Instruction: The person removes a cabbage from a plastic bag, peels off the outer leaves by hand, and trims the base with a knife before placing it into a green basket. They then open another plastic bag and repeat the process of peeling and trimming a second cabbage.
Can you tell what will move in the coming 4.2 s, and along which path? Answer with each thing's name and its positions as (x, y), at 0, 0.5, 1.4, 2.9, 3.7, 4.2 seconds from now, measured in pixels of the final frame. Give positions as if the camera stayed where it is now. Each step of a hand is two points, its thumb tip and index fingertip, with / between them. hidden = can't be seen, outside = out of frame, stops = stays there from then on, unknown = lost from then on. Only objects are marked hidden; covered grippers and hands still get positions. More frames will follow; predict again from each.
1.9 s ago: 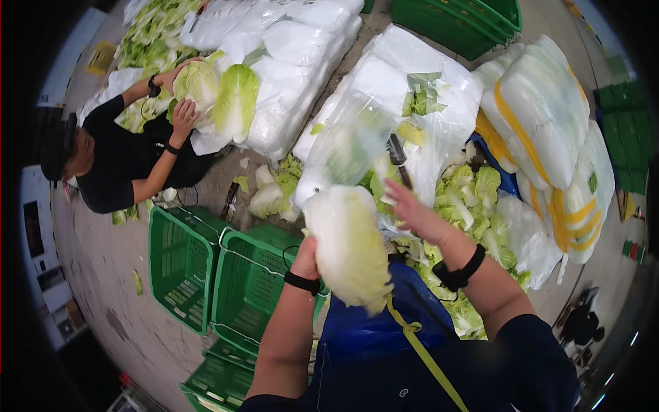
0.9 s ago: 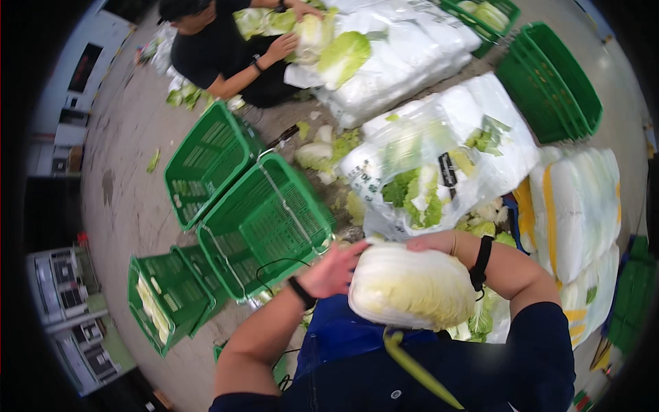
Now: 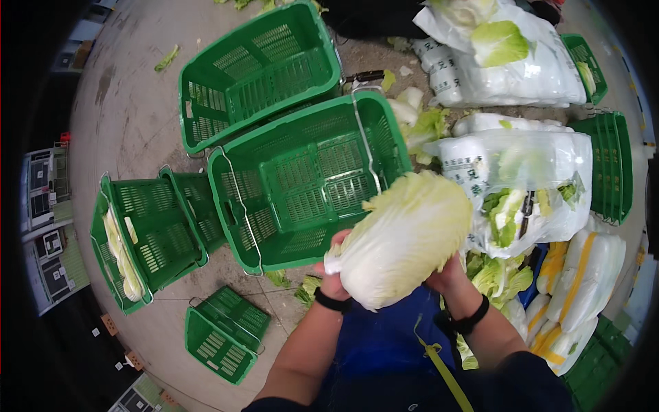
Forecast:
pale trimmed napa cabbage: (399, 241) (314, 205) (378, 187) hidden hidden hidden
left hand: (308, 266)/(353, 232) (304, 212)/(305, 203) (379, 195)/(367, 190) (467, 180)/(460, 175) (532, 203)/(529, 197) (527, 170)/(524, 168)
right hand: (447, 243)/(418, 227) (322, 195)/(335, 189) (361, 182)/(376, 183) (499, 218)/(499, 214) (494, 176)/(494, 165) (506, 185)/(516, 171)

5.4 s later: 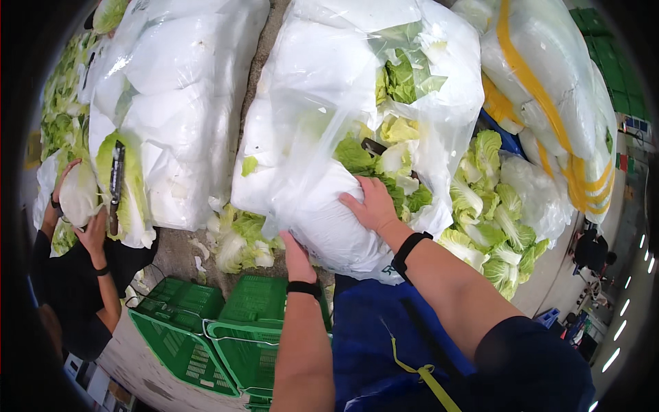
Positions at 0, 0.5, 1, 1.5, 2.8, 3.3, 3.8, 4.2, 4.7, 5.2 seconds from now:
green leafy napa cabbage: (324, 201) (353, 204) (335, 197) hidden (369, 139) (374, 151) (384, 147) (389, 163) (371, 168) (331, 164)
black-bladed knife: (381, 152) (381, 152) (373, 152) (505, 127) (585, 81) (585, 81) (585, 81) (585, 81) hidden hidden
large translucent plastic cabbage bag: (355, 134) (361, 128) (361, 128) (361, 128) (362, 137) (361, 138) (385, 128) stops
white wrapping sheet: (335, 227) (313, 220) (325, 220) (344, 204) (363, 200) (334, 231) (385, 219) (385, 219) (385, 219) hidden
left hand: (285, 226)/(294, 219) (291, 231)/(301, 218) (283, 238)/(289, 223) (341, 232)/(305, 220) (332, 238)/(328, 227) (297, 230)/(297, 226) (351, 263)/(340, 245) (391, 167)/(396, 137) (385, 144)/(363, 121) (319, 214)/(312, 188)
right hand: (340, 197)/(357, 175) (321, 291)/(324, 279) (412, 186)/(414, 174) (488, 166)/(493, 148) (392, 182)/(379, 129) (399, 184)/(385, 133) (409, 183)/(406, 155) (407, 216)/(403, 192) (376, 208)/(364, 197) (384, 221)/(412, 144)

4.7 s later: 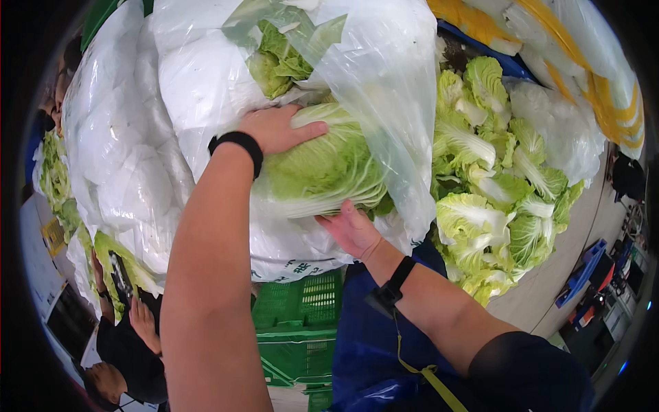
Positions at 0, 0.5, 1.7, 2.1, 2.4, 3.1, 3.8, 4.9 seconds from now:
green leafy napa cabbage: (319, 165) (231, 207) (300, 164) (298, 174) (286, 190) (291, 188) (286, 197) (304, 161)
green cabbage leaf: hidden hidden (411, 106) (369, 129) stops
green cabbage leaf: hidden hidden hidden hidden (277, 195) (360, 150) hidden hidden
green cabbage leaf: hidden hidden hidden hidden hidden hidden (318, 299) (294, 267)
left hand: (319, 135)/(294, 113) (246, 254)/(249, 218) (309, 207)/(283, 202) (286, 218)/(290, 200) (271, 228)/(284, 199) (304, 226)/(285, 212) (279, 241)/(282, 217) (314, 191)/(264, 180)
right hand: (338, 208)/(328, 195) (277, 272)/(302, 151) (426, 151)/(445, 120) (321, 137)/(325, 132) (318, 226)/(322, 174) (384, 201)/(390, 164) (351, 286)/(347, 272) (342, 255)/(342, 243)

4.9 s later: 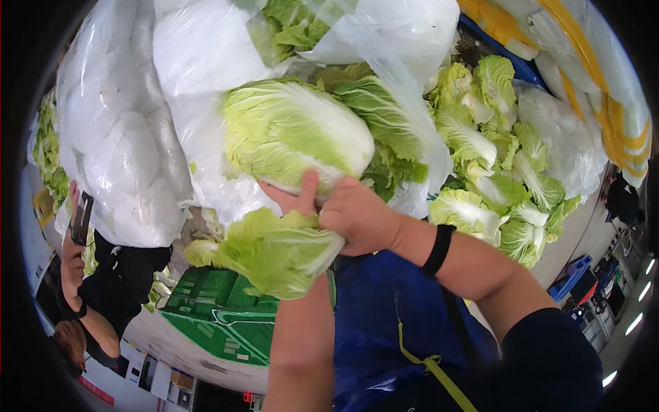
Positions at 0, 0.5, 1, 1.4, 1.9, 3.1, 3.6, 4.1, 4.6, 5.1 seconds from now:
green leafy napa cabbage: (299, 137) (293, 142) (287, 150) (281, 156) (282, 160) (282, 177) (263, 180) (264, 179) (266, 182) (269, 189)
green cabbage leaf: (278, 252) (361, 212) (377, 115) stops
light green cabbage leaf: hidden hidden hidden (273, 149) (279, 158) (259, 103) (324, 132) (352, 122) stops
long green cabbage leaf: hidden hidden hidden hidden hidden hidden hidden (279, 172) (381, 202) (287, 118)
left hand: (306, 170)/(254, 154) (293, 174)/(264, 161) (292, 192)/(262, 170) (291, 188)/(265, 179) (290, 197)/(273, 185) (290, 208)/(253, 196) (288, 195)/(231, 209) (277, 193)/(231, 203) (265, 175)/(228, 199) (235, 213)/(235, 201)
right hand: (330, 241)/(332, 229) (383, 242)/(384, 229) (371, 171)/(400, 128) (306, 177)/(327, 143) (297, 221)/(313, 208) (268, 95)/(271, 79) (348, 121)/(356, 92) (302, 213)/(313, 167) (367, 266)/(369, 253) (355, 183)/(357, 152)

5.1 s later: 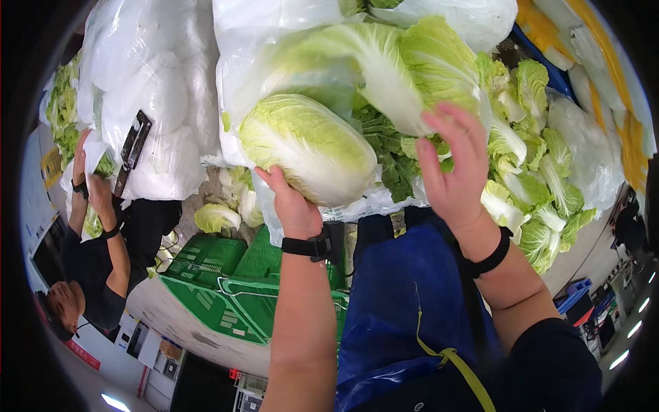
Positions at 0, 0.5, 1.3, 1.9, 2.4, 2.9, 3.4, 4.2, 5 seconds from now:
green leafy napa cabbage: (308, 148) (307, 154) (324, 134) (336, 119) (335, 121) (334, 116) (323, 129) (327, 127) (321, 134)
long green cabbage leaf: (360, 64) (317, 57) stops
pale yellow cabbage leaf: hidden hidden (309, 139) (285, 142) (426, 255) hidden hidden hidden hidden
pale yellow cabbage leaf: hidden hidden hidden hidden hidden (357, 143) (419, 172) (426, 173) (426, 173)
left hand: (269, 167)/(267, 158) (259, 177)/(282, 151) (291, 170)/(301, 140) (277, 181)/(294, 148) (329, 142)/(298, 128) (323, 130)/(296, 121) (307, 146)/(289, 127) (310, 150)/(289, 130) (295, 164)/(278, 139)
right hand: (415, 145)/(427, 110) (360, 136)/(353, 131) (346, 182)/(363, 163) (327, 197)/(333, 183) (460, 269)/(461, 257) (360, 204)/(346, 175) (423, 219)/(418, 212) (366, 217)/(359, 211) (491, 253)/(499, 218)

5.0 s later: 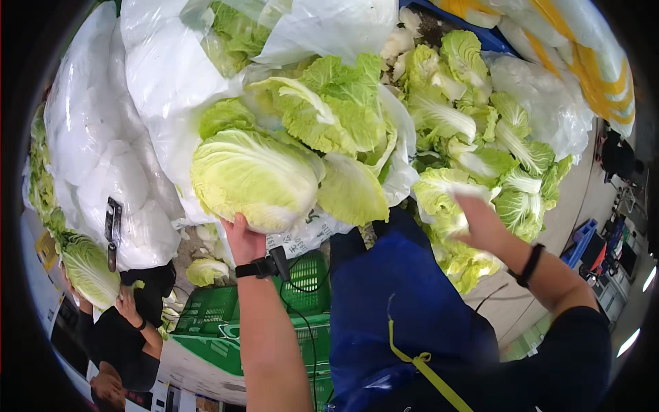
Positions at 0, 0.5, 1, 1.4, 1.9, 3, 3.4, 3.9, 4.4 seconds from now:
green leafy napa cabbage: (257, 179) (257, 180) (257, 180) (252, 190) (257, 194) (237, 199) (244, 180) (259, 175) (257, 176)
green cabbage leaf: (350, 95) (403, 110) hidden hidden hidden hidden hidden hidden hidden
light green cabbage leaf: (307, 113) (368, 149) hidden hidden hidden hidden hidden hidden hidden
pale yellow cabbage leaf: hidden hidden hidden (247, 190) (354, 286) hidden hidden hidden hidden
pale yellow cabbage leaf: hidden hidden hidden hidden hidden (223, 199) (232, 179) (331, 276) (441, 259)
left hand: (240, 214)/(225, 194) (243, 213)/(229, 197) (259, 203)/(220, 209) (262, 212)/(219, 218) (252, 208)/(223, 208) (225, 237)/(235, 212) (264, 214)/(229, 202) (260, 192)/(237, 184) (252, 199)/(229, 188)
right hand: (460, 241)/(459, 204) (406, 168)/(411, 140) (317, 165)/(318, 151) (264, 196)/(277, 178) (365, 260)/(352, 255) (252, 220)/(258, 181) (264, 203)/(268, 167) (352, 242)/(336, 234) (466, 265)/(462, 257)

